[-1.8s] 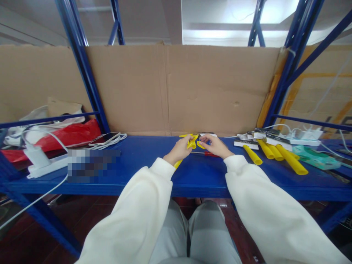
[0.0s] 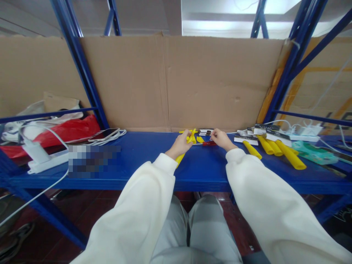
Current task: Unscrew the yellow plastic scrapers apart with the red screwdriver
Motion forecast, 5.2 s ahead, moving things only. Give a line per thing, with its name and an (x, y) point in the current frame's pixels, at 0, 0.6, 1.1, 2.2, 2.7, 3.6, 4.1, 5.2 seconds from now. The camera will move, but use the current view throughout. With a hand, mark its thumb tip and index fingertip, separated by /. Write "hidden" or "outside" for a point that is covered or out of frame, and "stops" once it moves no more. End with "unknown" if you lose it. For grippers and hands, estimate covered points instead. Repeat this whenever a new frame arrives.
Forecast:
yellow plastic scraper: (185, 149) (185, 149) (185, 149) (187, 149) (207, 142) (189, 135) (174, 135) (182, 142)
left hand: (191, 143)/(193, 136) (191, 143)/(192, 137) (191, 143)/(192, 136) (196, 141)/(195, 133) (211, 135)/(211, 132) (196, 126)/(195, 120) (175, 137)/(180, 129) (185, 143)/(193, 141)
right hand: (211, 136)/(210, 136) (212, 135)/(211, 136) (211, 140)/(209, 141) (219, 140)/(217, 142) (222, 137)/(219, 139) (216, 138)/(212, 140) (210, 137)/(206, 137) (197, 141)/(198, 143)

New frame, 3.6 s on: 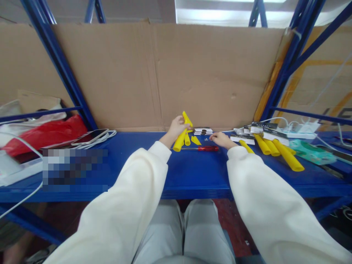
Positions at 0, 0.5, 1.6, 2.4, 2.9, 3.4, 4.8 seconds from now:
yellow plastic scraper: (182, 135) (167, 135) (175, 142) (175, 142) (176, 143) stops
yellow plastic clamp plate: hidden hidden (187, 137) (187, 137) (188, 138) (188, 138) (202, 128)
metal scraper blade: hidden hidden (193, 144) (216, 134) (219, 138) stops
left hand: (190, 125)/(188, 118) (167, 138)/(173, 129) (178, 144)/(187, 142) (178, 143)/(186, 140) (180, 143)/(187, 141) (180, 143)/(187, 141) (182, 144)/(188, 143)
right hand: (211, 137)/(207, 140) (205, 136)/(201, 137) (191, 141)/(192, 144) (216, 133)/(214, 138) (221, 137)/(225, 137) (220, 136)/(223, 136) (201, 131)/(198, 135)

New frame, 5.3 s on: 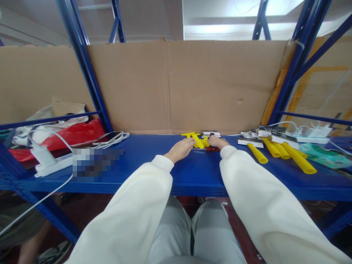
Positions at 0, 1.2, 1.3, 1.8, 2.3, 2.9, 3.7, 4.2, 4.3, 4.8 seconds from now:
yellow plastic scraper: (188, 145) (188, 145) (193, 141) (202, 138) (182, 134) (185, 140) stops
left hand: (192, 146)/(197, 144) (190, 145)/(197, 135) (189, 145)/(196, 136) (191, 147)/(194, 137) (182, 137)/(180, 132) (188, 144)/(185, 141) (185, 144)/(184, 138) (184, 144)/(187, 141) stops
right hand: (206, 140)/(207, 142) (194, 138)/(197, 141) (197, 134)/(200, 137) (214, 125)/(213, 127) (211, 128)/(211, 130) (208, 131)/(209, 132) (208, 133)/(208, 134) (241, 144)/(244, 141) stops

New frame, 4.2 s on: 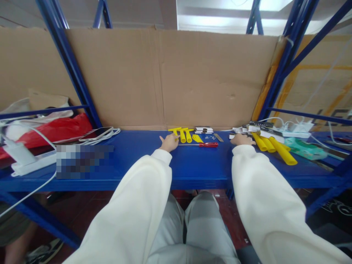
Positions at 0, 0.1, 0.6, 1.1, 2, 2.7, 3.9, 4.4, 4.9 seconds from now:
yellow plastic scraper: (245, 144) (245, 145) (241, 142) (226, 127) (194, 139) (196, 140) (188, 136) stops
black and white packaging card: (239, 136) (239, 136) (237, 133) (221, 116) (185, 124) (189, 127) (181, 127) (183, 129) (182, 131)
left hand: (177, 140)/(181, 137) (177, 140)/(181, 138) (178, 142)/(181, 139) (179, 141)/(182, 136) (178, 128)/(180, 127) (189, 133)/(191, 132) (179, 127)/(180, 127) (173, 122)/(176, 126) unknown
right hand: (232, 140)/(235, 136) (233, 142)/(235, 138) (233, 140)/(235, 136) (222, 129)/(217, 121) (190, 135)/(189, 129) (190, 135)/(195, 120) (190, 130)/(191, 127) stops

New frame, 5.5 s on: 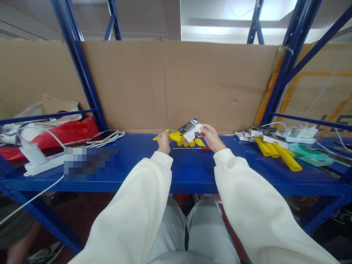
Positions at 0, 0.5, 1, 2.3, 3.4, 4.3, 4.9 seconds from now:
yellow plastic scraper: (176, 138) (176, 146) (180, 148) (181, 146) (165, 148) stops
black and white packaging card: (191, 130) (205, 127) (205, 129) (206, 132) stops
thin yellow blade guard: (161, 135) (174, 132) (181, 133) (180, 133) hidden hidden hidden
left hand: (169, 132)/(167, 130) (177, 137)/(170, 131) (183, 138)/(176, 132) (184, 136)/(185, 134) (170, 138)/(172, 141) stops
right hand: (196, 127)/(200, 127) (211, 128)/(213, 124) (211, 131)/(210, 126) (209, 128)/(211, 125) (205, 149)/(205, 149) (206, 147)/(205, 147) (205, 148)/(206, 146)

